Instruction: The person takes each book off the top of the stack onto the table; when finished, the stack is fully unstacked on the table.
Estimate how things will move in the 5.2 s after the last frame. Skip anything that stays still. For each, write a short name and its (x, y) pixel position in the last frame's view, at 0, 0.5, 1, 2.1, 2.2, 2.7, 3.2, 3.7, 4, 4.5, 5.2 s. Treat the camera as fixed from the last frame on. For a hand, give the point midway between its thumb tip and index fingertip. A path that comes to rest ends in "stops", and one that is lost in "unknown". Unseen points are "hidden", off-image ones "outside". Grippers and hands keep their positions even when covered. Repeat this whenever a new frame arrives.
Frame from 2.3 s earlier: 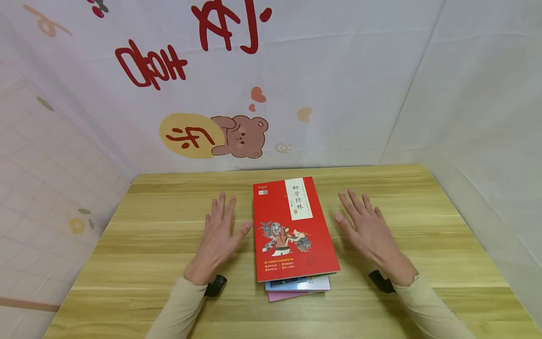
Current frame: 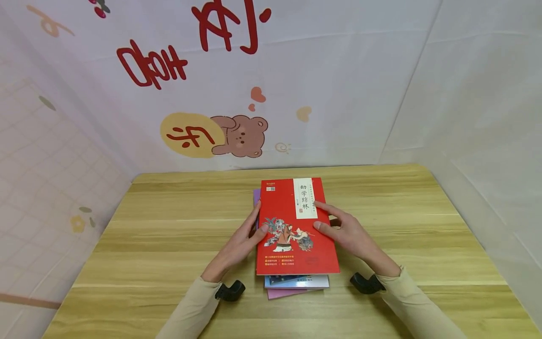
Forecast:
red book with white title strip: (295, 224) (299, 224) (305, 224) (330, 225) (334, 223) (355, 217) (381, 207) (399, 202) (407, 203) (416, 201) (417, 202)
right hand: (315, 217) (319, 218) (328, 215) (357, 207) (361, 206) (387, 200) (415, 193) (436, 187) (443, 186) (450, 185) (447, 185)

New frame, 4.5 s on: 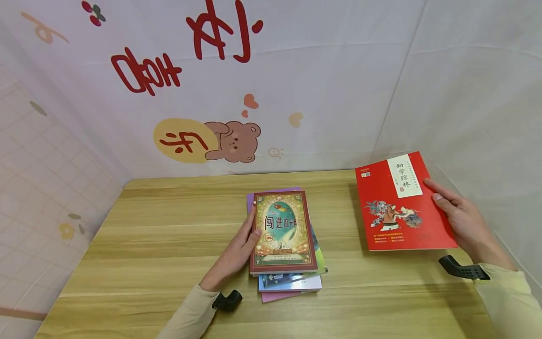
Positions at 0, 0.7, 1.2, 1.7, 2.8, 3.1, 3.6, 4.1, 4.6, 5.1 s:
right hand: (434, 187) (432, 188) (426, 196) (438, 201) (369, 211) (349, 215) (326, 221) (313, 223) (309, 223) (304, 225)

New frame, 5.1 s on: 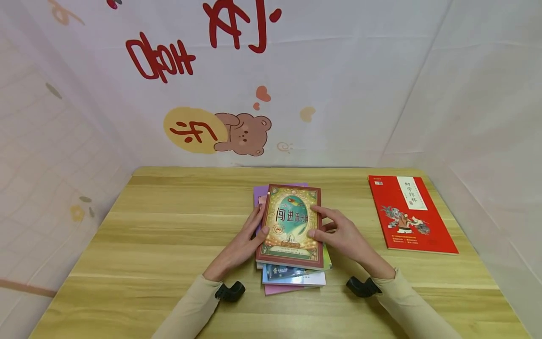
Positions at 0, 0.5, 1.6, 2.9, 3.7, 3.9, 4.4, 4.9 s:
maroon and gold book with teal oval: (292, 224) (298, 223) (315, 224) (350, 212) (356, 202) (354, 204) (353, 205) (352, 208)
right hand: (311, 222) (316, 220) (335, 217) (376, 204) (381, 193) (378, 194) (374, 197) (373, 202)

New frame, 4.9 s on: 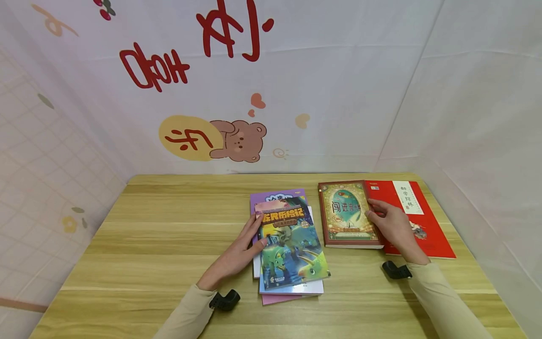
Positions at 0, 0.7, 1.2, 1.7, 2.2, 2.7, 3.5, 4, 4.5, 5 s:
blue-green dinosaur comic book: (290, 240) (290, 240) (290, 240) (289, 241) (283, 240) (274, 243) (245, 239) (201, 222) (161, 214) (149, 222)
right hand: (370, 207) (371, 210) (363, 215) (338, 228) (321, 233) (311, 238) (306, 242) stops

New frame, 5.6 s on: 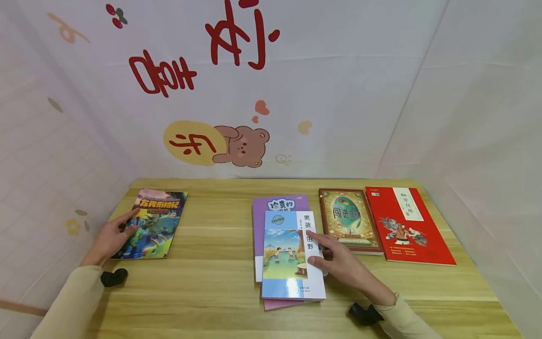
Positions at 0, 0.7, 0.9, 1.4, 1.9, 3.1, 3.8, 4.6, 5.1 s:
light blue book with white side strip: (292, 252) (292, 252) (292, 252) (292, 252) (292, 252) (291, 253) (281, 258) (267, 260) (250, 250)
left hand: (134, 217) (143, 209) (165, 210) (208, 222) (246, 237) (262, 239) (264, 242) (253, 245) (234, 235)

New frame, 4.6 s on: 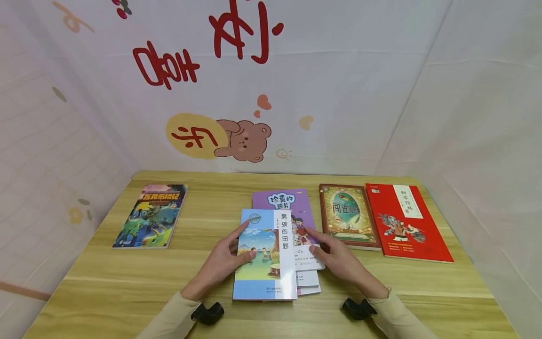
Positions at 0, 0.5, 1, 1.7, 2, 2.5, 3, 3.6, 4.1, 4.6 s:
light blue book with white side strip: (266, 252) (249, 242) (227, 223) (214, 210) (213, 211) (209, 212) (207, 211) stops
left hand: (252, 238) (234, 228) (209, 209) (198, 197) (198, 198) (196, 199) (195, 198) (196, 200) (204, 202) (227, 211)

